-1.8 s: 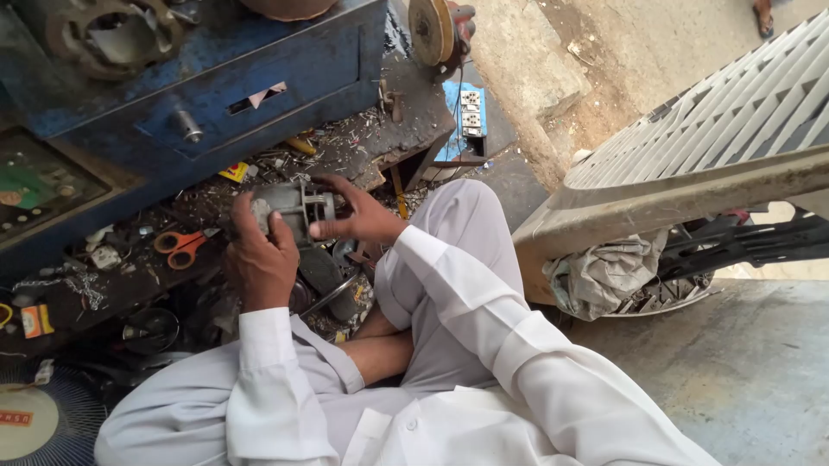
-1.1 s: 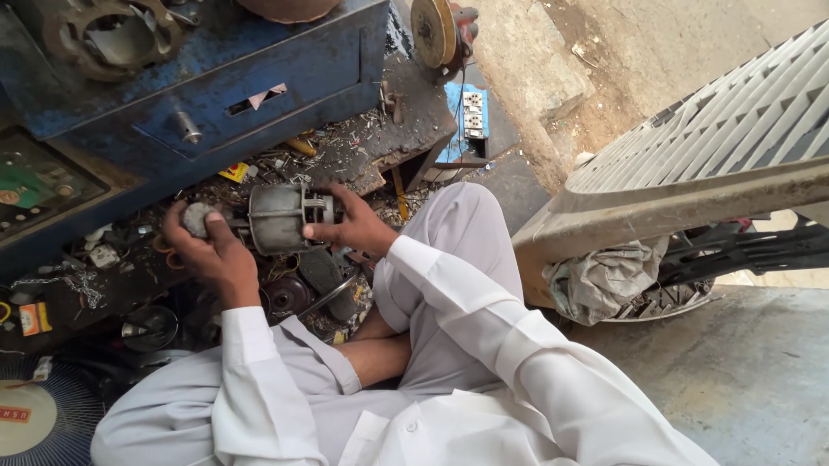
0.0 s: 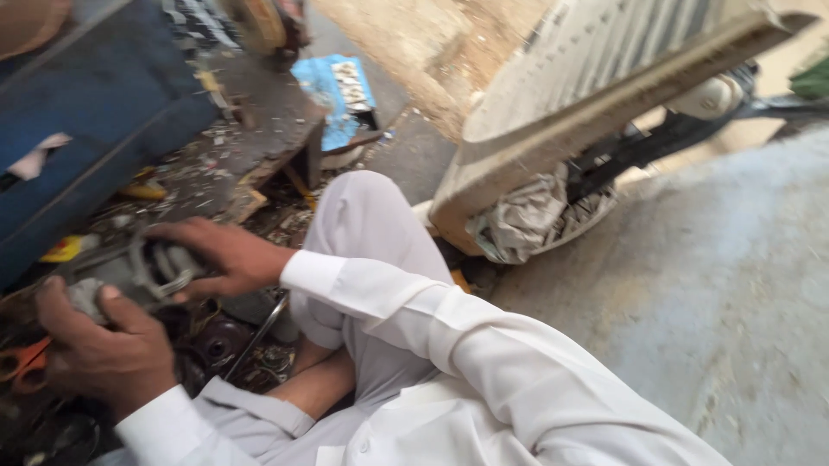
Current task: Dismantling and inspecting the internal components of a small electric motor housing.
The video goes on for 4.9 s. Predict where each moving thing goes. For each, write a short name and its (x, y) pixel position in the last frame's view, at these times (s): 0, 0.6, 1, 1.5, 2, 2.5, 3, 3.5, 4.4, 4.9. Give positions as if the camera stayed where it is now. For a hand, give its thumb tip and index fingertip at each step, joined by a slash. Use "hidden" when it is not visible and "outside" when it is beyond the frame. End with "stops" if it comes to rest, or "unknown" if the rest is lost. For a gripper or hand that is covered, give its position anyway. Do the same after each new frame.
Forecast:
grey metal electric motor housing: (136, 269) (144, 267) (147, 272) (156, 270) (152, 270) (153, 268) (146, 266) (139, 274) (138, 272) (151, 277)
small round grey scouring pad: (88, 298) (109, 287) (114, 281) (73, 296) (76, 297) (89, 301) (123, 280) (64, 301) (130, 282) (63, 316)
left hand: (116, 285)/(68, 279) (126, 278)/(83, 271) (133, 279)/(83, 268) (100, 299)/(22, 291) (93, 299)/(28, 288) (113, 304)/(39, 296) (138, 288)/(90, 265) (85, 307)/(20, 295) (147, 296)/(91, 274) (81, 321)/(11, 314)
right hand: (183, 303)/(147, 227) (191, 298)/(154, 212) (189, 287)/(159, 214) (183, 283)/(170, 215) stops

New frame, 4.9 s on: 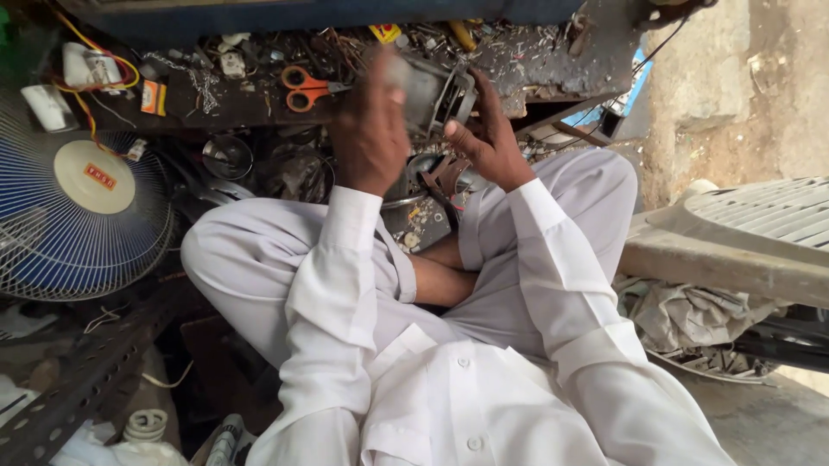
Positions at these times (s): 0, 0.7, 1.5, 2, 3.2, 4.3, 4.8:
small round grey scouring pad: (395, 75) (429, 84) (382, 67) (440, 93) (406, 71) (390, 76) (381, 76)
left hand: (394, 88)/(382, 45) (422, 98)/(418, 55) (380, 84)/(370, 44) (433, 106)/(439, 67) (407, 86)/(403, 47) (389, 76)/(378, 48) (376, 75)/(364, 50)
right hand: (448, 125)/(475, 64) (448, 124)/(477, 65) (448, 124)/(476, 62) (448, 127)/(475, 64) (447, 127)/(481, 67) (447, 120)/(460, 89) (447, 130)/(469, 66)

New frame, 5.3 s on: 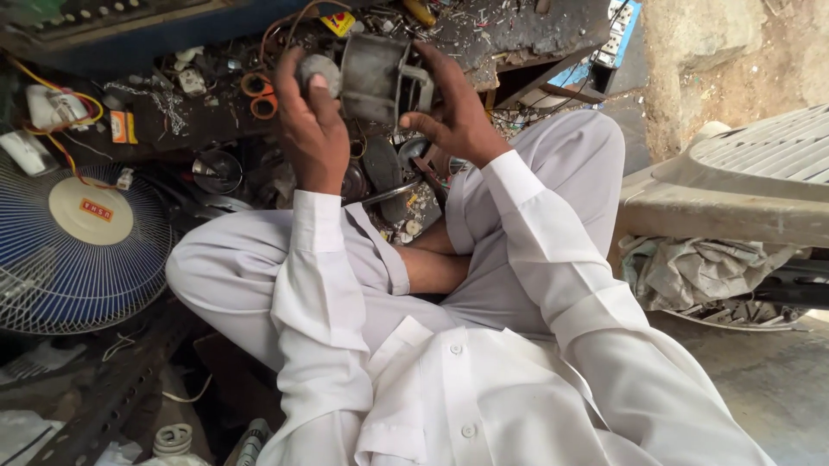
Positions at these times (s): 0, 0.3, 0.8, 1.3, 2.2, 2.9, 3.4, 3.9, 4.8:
small round grey scouring pad: (320, 75) (325, 60) (329, 60) (405, 73) (411, 69) (363, 62) (356, 56) (286, 69) (343, 75)
left hand: (313, 80)/(296, 49) (327, 74)/(303, 32) (329, 67)/(309, 31) (405, 86)/(397, 43) (412, 87)/(402, 44) (363, 77)/(350, 33) (355, 68)/(341, 35) (299, 64)/(290, 59) (363, 69)/(350, 60)
right hand: (401, 126)/(420, 42) (397, 137)/(423, 56) (397, 136)/(420, 56) (400, 136)/(425, 57) (402, 131)/(429, 52) (402, 131)/(431, 52) (400, 134)/(429, 51) (401, 134)/(428, 54) (425, 87)/(436, 50)

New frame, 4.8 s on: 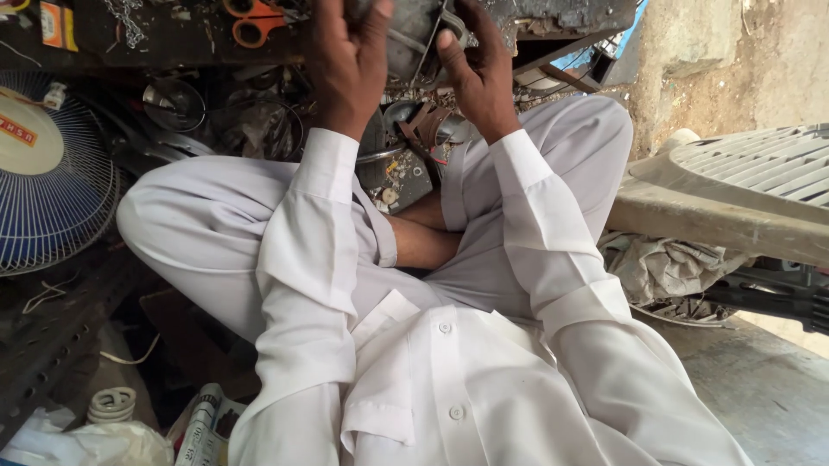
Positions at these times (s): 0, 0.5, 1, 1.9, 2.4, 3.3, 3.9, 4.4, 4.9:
grey metal electric motor housing: (412, 34) (405, 39) (394, 39) (405, 24) (405, 26) (416, 18) (418, 15) (417, 17) (426, 21)
small round grey scouring pad: (359, 8) (325, 5) (326, 12) outside outside (420, 15) stops
left hand: (385, 4)/outside outside (327, 8)/(313, 8) (347, 5)/outside (362, 6)/outside (411, 34)/outside (411, 26)/outside stops
right hand: (445, 40)/outside (468, 24)/(433, 43) (442, 53)/(446, 41) (440, 45)/(466, 3) (439, 50)/(459, 3) (445, 30)/outside (439, 44)/outside (455, 19)/outside outside

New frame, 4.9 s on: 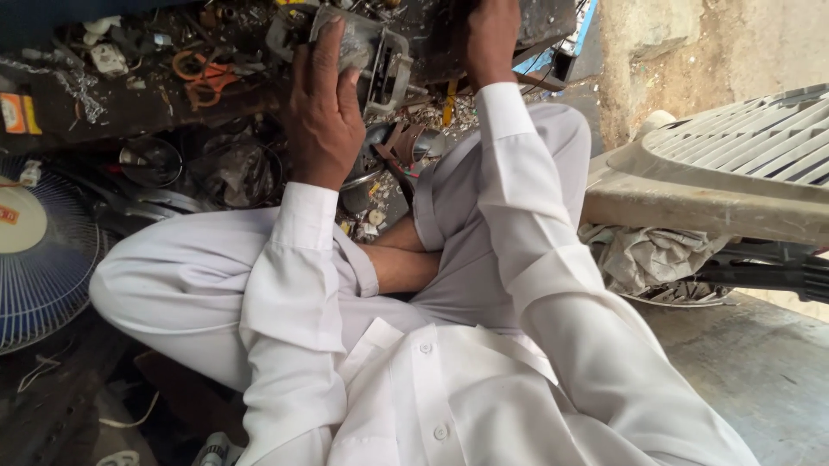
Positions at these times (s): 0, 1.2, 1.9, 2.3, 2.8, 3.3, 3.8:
grey metal electric motor housing: (363, 58) (360, 60) (354, 55) (355, 51) (355, 60) (362, 61) (349, 26)
small round grey scouring pad: (352, 52) (347, 49) (338, 44) (328, 54) (336, 59) (337, 57) (365, 62)
left hand: (351, 68)/(336, 21) (349, 64)/(328, 18) (339, 63)/(316, 19) (332, 67)/(308, 25) (334, 66)/(313, 27) (338, 66)/(322, 28) (364, 72)/(350, 32)
right hand: (476, 7)/outside (406, 83)/(402, 67) (402, 66)/(408, 67) (408, 64)/(412, 62) (406, 70)/(410, 66) (410, 88)/(409, 84) (411, 27)/(409, 32)

